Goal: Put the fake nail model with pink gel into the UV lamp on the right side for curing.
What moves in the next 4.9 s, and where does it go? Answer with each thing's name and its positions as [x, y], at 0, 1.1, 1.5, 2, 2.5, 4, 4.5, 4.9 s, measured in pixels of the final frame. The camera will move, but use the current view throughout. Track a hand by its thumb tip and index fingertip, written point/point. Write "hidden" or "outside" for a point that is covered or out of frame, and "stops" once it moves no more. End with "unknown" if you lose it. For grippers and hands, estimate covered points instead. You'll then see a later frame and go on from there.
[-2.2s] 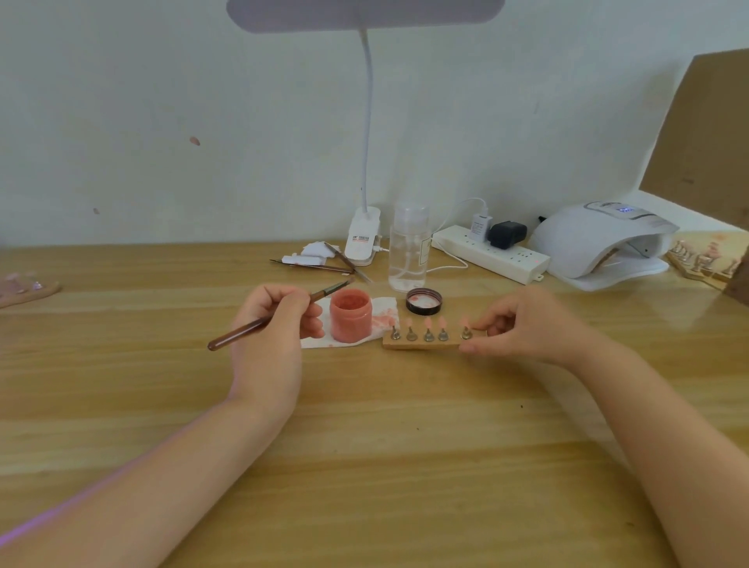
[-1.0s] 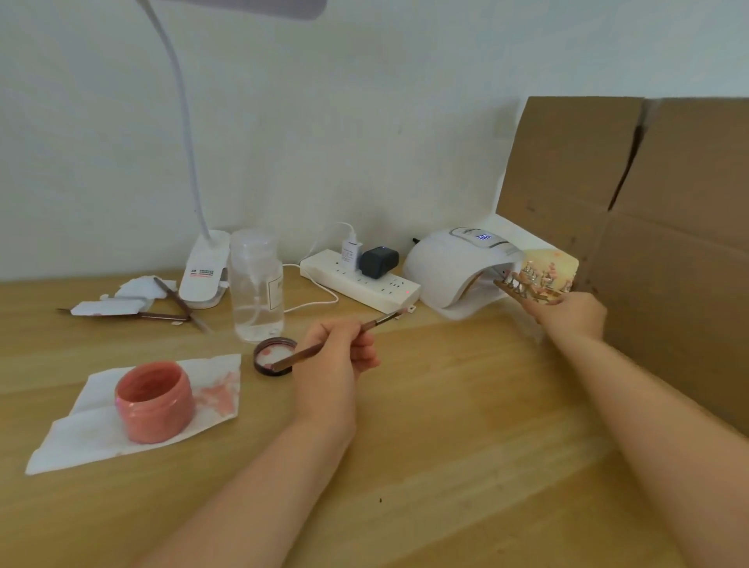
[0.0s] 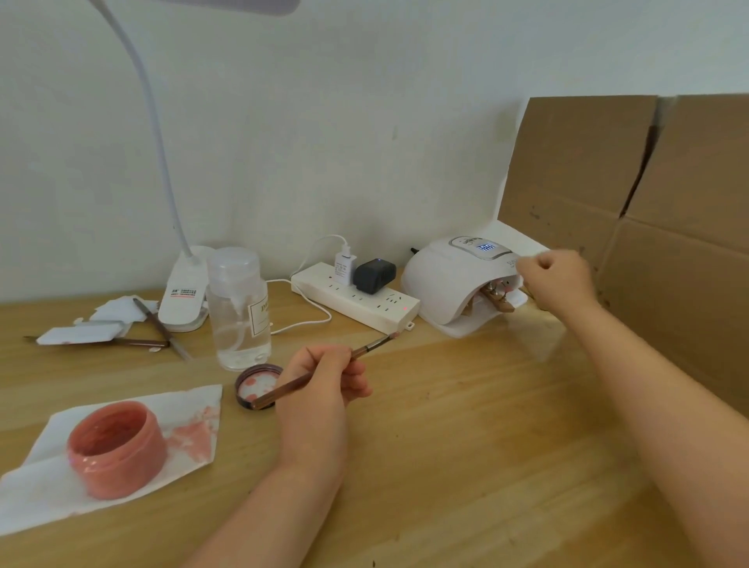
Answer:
brown nail brush: [328, 369] [319, 366] [257, 331] [22, 437] outside outside outside [299, 413]
wooden stand with clear fake nails: outside outside outside outside outside outside outside [66, 548]
fake nail on metal peg: hidden hidden hidden hidden hidden outside outside [188, 465]
fake nail on metal peg: hidden hidden hidden hidden hidden outside outside [144, 486]
left hand: [343, 347]/[351, 355] [335, 347]/[344, 352] [286, 316]/[276, 321] [99, 410]/[96, 393] outside outside outside outside
right hand: [522, 266]/[536, 288] [489, 255]/[482, 222] [419, 280]/[409, 230] [109, 442]/[29, 385] outside outside outside [275, 404]/[280, 380]

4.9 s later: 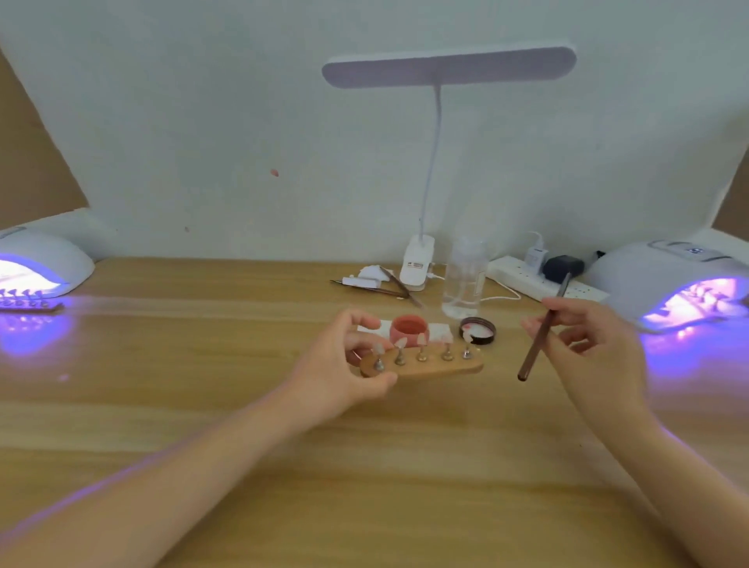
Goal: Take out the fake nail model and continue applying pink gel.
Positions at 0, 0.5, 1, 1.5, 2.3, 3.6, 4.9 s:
brown nail brush: [545, 327] [500, 347] [429, 370] [395, 366] [353, 351] [390, 289] [343, 303]
wooden stand with clear fake nails: [423, 363] [452, 394] [453, 393] [453, 393] [446, 385] [472, 384] [472, 384]
fake nail on metal peg: [467, 348] [493, 387] hidden hidden [486, 376] [486, 365] [485, 363]
fake nail on metal peg: [447, 350] hidden hidden hidden [470, 375] stops
left hand: [395, 379]/[378, 332] [427, 410]/[420, 349] [465, 395]/[449, 356] [411, 358]/[420, 343] [360, 339]/[383, 335] [394, 293]/[391, 308] [357, 306]/[360, 309]
right hand: [524, 323]/[539, 302] [497, 346]/[498, 323] [453, 369]/[434, 332] [461, 372]/[450, 339] [477, 398]/[476, 369] [490, 369]/[487, 365] [485, 366]/[481, 366]

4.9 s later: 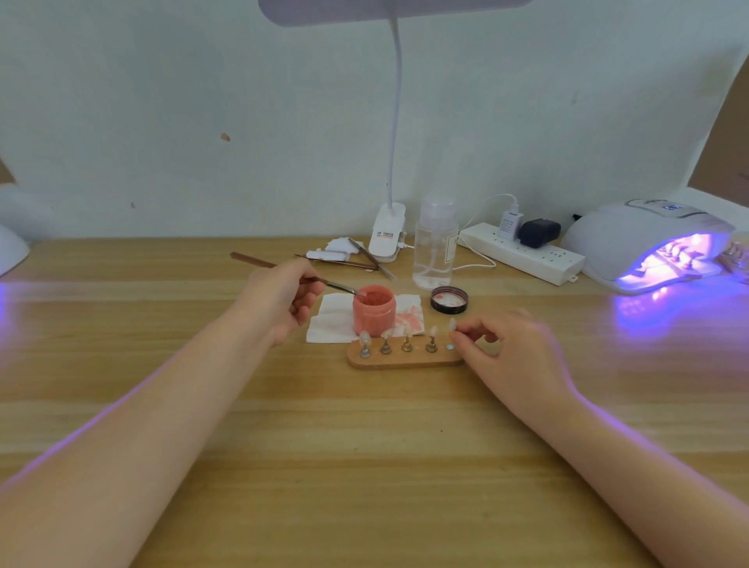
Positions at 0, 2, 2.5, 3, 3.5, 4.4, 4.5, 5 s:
brown nail brush: [300, 275] [400, 358] [395, 359] [397, 357] [396, 353] [389, 344] [375, 321] [347, 246]
left hand: [316, 278]/[318, 281] [430, 335]/[430, 343] [418, 342]/[416, 348] [423, 341]/[422, 344] [421, 337]/[421, 342] [423, 336]/[422, 339] [415, 308]/[413, 318] [355, 256]/[354, 266]

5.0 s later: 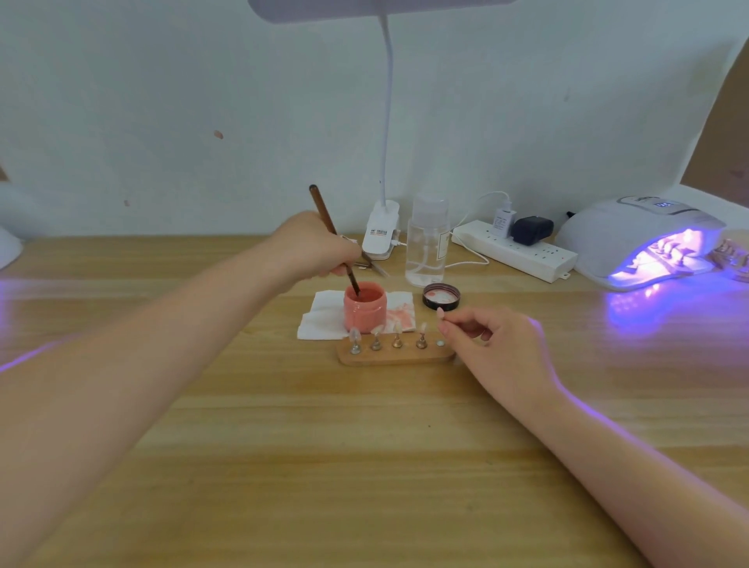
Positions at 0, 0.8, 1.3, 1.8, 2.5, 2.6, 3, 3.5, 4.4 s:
brown nail brush: [337, 242] [292, 257] [287, 255] [271, 260] [280, 247] [311, 249] [380, 320] [391, 349] [386, 349]
left hand: [345, 253]/[344, 263] [311, 269]/[308, 271] [308, 264]/[303, 265] [292, 267]/[286, 269] [306, 250]/[301, 254] [335, 247]/[337, 254] [405, 304]/[405, 314] [416, 330]/[418, 324] [410, 333]/[412, 335]

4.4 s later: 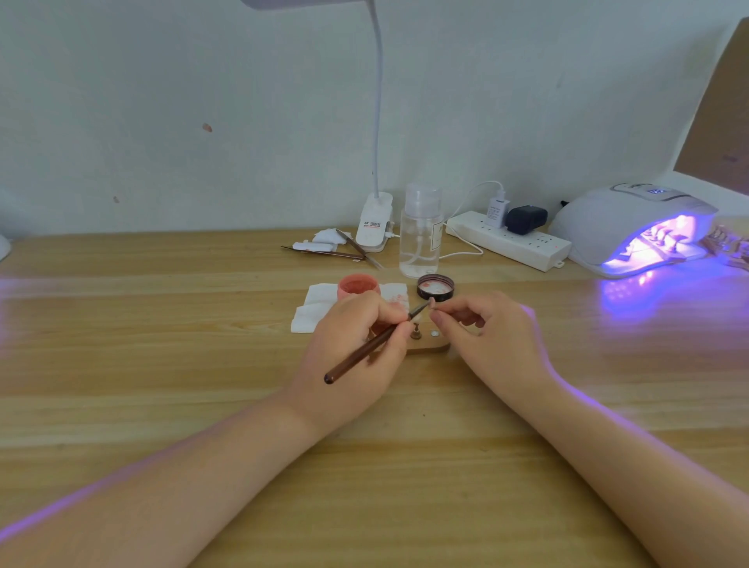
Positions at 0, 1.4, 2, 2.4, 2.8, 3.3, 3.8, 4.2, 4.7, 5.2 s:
brown nail brush: [379, 340] [373, 334] [375, 333] [368, 334] [361, 337] [366, 339] [377, 331] [373, 329] stops
left hand: [404, 324]/[405, 325] [403, 318]/[402, 319] [403, 318]/[405, 316] [396, 316]/[396, 322] [397, 312]/[393, 329] [394, 323]/[396, 329] [405, 318]/[409, 315] stops

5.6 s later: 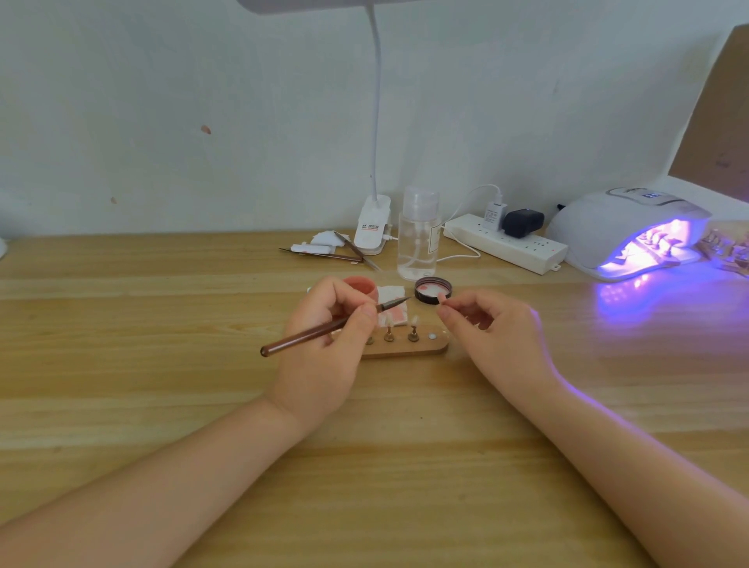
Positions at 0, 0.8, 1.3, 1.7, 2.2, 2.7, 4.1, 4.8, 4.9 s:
brown nail brush: [335, 324] [330, 320] [330, 320] [329, 319] [334, 305] [324, 233] [265, 253] [273, 261] [279, 265]
wooden stand with clear fake nails: [390, 344] [389, 345] [403, 343] stops
fake nail on metal peg: [442, 303] [439, 331] stops
fake nail on metal peg: [413, 331] [413, 331] [413, 331] [413, 331] [424, 325] [416, 315] stops
left hand: [371, 306]/[378, 316] [364, 303]/[367, 311] [363, 300]/[367, 311] [362, 301]/[366, 311] [368, 286]/[366, 299] [335, 244]/[336, 258] [286, 260]/[285, 263] [291, 265]/[285, 268] [299, 270]/[293, 272]
right hand: [437, 309]/[438, 313] [412, 354]/[422, 317] [434, 344]/[436, 317] [439, 317]/[454, 335] [422, 316]/[428, 333] [423, 319]/[423, 316] [420, 328]/[417, 324] stops

